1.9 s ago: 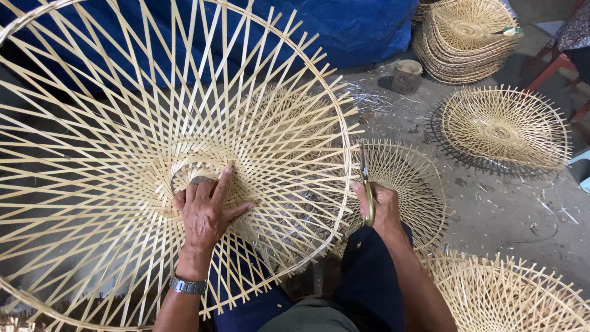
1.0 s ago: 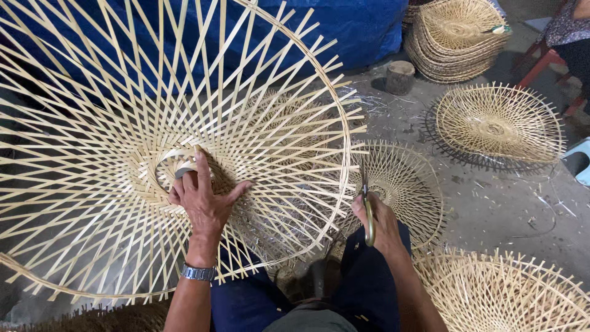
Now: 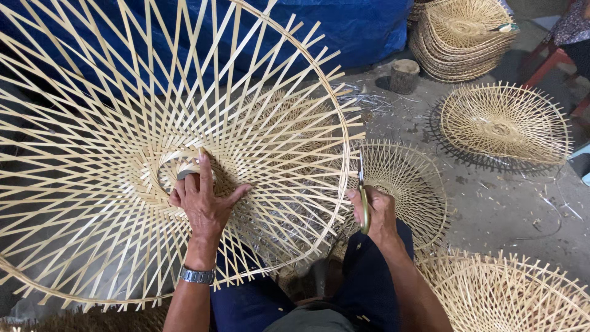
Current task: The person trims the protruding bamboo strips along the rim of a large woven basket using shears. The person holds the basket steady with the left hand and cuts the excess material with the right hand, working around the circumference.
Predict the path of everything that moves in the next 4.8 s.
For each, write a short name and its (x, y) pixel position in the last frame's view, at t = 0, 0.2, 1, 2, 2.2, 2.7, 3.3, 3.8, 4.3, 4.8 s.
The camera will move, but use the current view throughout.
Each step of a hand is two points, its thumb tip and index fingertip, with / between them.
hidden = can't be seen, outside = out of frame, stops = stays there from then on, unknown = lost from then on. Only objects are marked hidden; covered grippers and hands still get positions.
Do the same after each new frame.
brass-handled shears: (362, 194) (364, 199) (363, 186) (363, 184) (362, 184) (360, 192) (361, 188) (362, 190) (361, 209) (359, 198)
left hand: (251, 191)/(206, 155) (250, 193)/(208, 156) (251, 201)/(212, 161) (248, 206)/(214, 162) (249, 204)/(214, 160) (247, 208)/(215, 164) (246, 211)/(220, 164) (242, 211)/(219, 164) (242, 204)/(216, 159) (245, 205)/(220, 160)
right hand: (353, 191)/(354, 205) (354, 200)/(354, 214) (353, 188)/(356, 196) (352, 187)/(358, 195) (352, 187)/(357, 199) (351, 193)/(356, 210) (350, 191)/(357, 195) (351, 191)/(355, 203) (350, 208)/(350, 214) (350, 198)/(354, 206)

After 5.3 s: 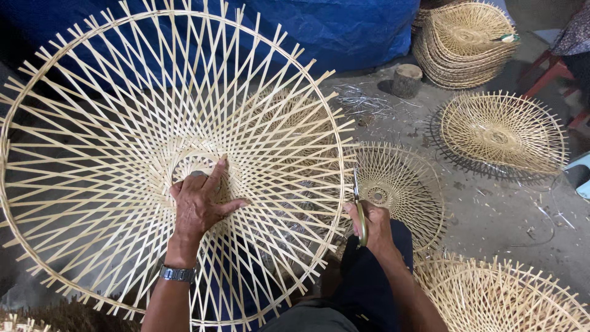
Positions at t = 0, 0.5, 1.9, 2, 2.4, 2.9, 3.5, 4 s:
large woven bamboo basket: (190, 167) (191, 169) (189, 178) (197, 181) (201, 193) (206, 198) (181, 173) (175, 172)
brass-handled shears: (359, 207) (360, 205) (357, 208) (359, 225) (348, 253) (374, 271) (372, 262) (362, 216)
left hand: (247, 206)/(227, 162) (247, 210)/(229, 166) (243, 219)/(225, 175) (246, 221)/(227, 176) (241, 224)/(203, 195) (245, 225)/(200, 197) (248, 196)/(196, 159) (246, 187)/(193, 153)
right hand: (347, 204)/(352, 220) (350, 205)/(352, 214) (349, 210)/(353, 220) (346, 220)/(349, 222) (332, 244)/(334, 247) (356, 269)/(369, 274) (362, 254)/(363, 251) (350, 210)/(349, 215)

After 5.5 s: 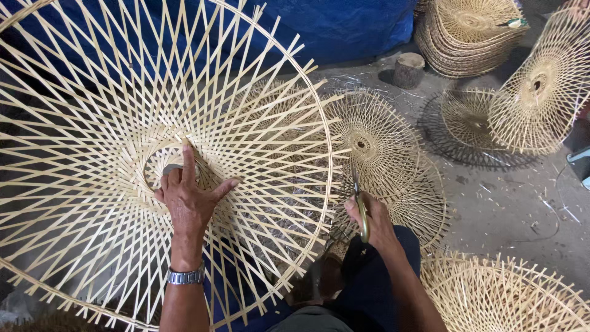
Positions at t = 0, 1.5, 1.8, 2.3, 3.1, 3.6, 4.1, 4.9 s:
brass-handled shears: (360, 203) (352, 193) (351, 191) (351, 191) (347, 204) (346, 201) (352, 197) (352, 195)
left hand: (239, 186)/(189, 146) (240, 194)/(196, 151) (239, 195)/(196, 152) (238, 194)/(194, 154) (239, 201)/(199, 158) (238, 203)/(200, 161) (237, 204)/(199, 161) (239, 205)/(203, 165)
right hand: (351, 202)/(351, 210) (343, 190)/(346, 201) (342, 189)/(344, 200) (342, 189)/(345, 200) (337, 203)/(343, 219) (336, 200)/(338, 214) (343, 195)/(346, 207) (343, 196)/(344, 208)

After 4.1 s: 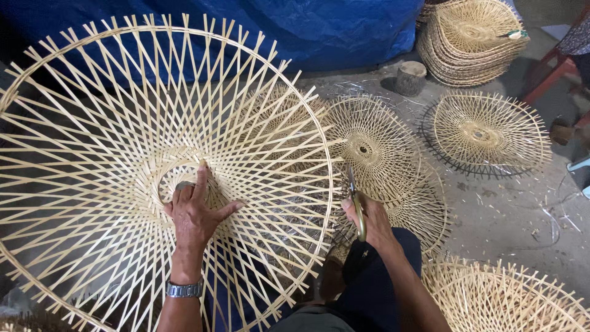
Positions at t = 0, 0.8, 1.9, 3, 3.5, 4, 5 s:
brass-handled shears: (356, 203) (356, 201) (356, 196) (358, 189) (355, 208) (356, 201) (357, 196)
left hand: (243, 209)/(207, 167) (245, 210)/(210, 171) (248, 218)/(216, 174) (247, 220)/(217, 177) (241, 220)/(214, 175) stops
right hand: (347, 200)/(350, 212) (347, 201)/(348, 214) (347, 195)/(356, 210) (347, 189)/(356, 203) (337, 212)/(338, 211) (346, 201)/(350, 208) (347, 197)/(354, 208)

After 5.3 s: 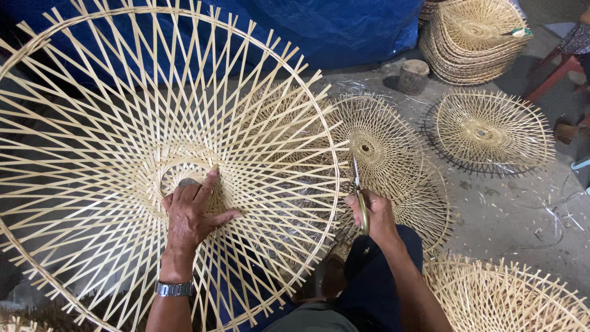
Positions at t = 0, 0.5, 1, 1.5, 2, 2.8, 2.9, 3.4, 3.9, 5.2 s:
brass-handled shears: (360, 196) (361, 190) (360, 189) (358, 204) (372, 203) (363, 192) (363, 192) (362, 193) (363, 197) (370, 187)
left hand: (239, 217)/(217, 172) (242, 221)/(223, 175) (242, 221)/(222, 175) (239, 225)/(222, 180) (254, 207)/(215, 166) (255, 203)/(216, 161) (254, 204)/(216, 161) (253, 205)/(215, 162) (250, 208)/(214, 163) (251, 212)/(219, 166)
right hand: (350, 197)/(355, 211) (349, 190)/(358, 199) (349, 188)/(357, 198) (340, 207)/(342, 209) (361, 204)/(361, 208) (352, 193)/(362, 209) (351, 194)/(361, 209) (351, 194)/(358, 207) (352, 198)/(360, 206) (360, 188)/(362, 196)

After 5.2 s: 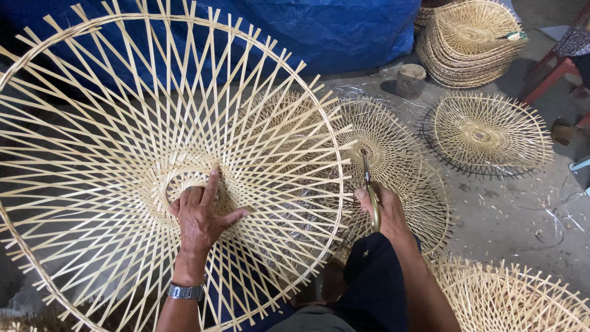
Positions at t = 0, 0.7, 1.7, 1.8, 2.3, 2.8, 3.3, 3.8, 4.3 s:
brass-handled shears: (370, 189) (361, 194) (378, 179) (377, 178) (389, 180) (368, 190) (362, 190) (363, 189) (371, 190)
right hand: (360, 191)/(362, 199) (348, 200)/(373, 193) (371, 182)/(392, 179) (368, 181)/(389, 177) (374, 183)/(390, 194) (360, 193)/(359, 201) (353, 191)/(355, 197) (354, 189)/(358, 202) (363, 193)/(362, 198)

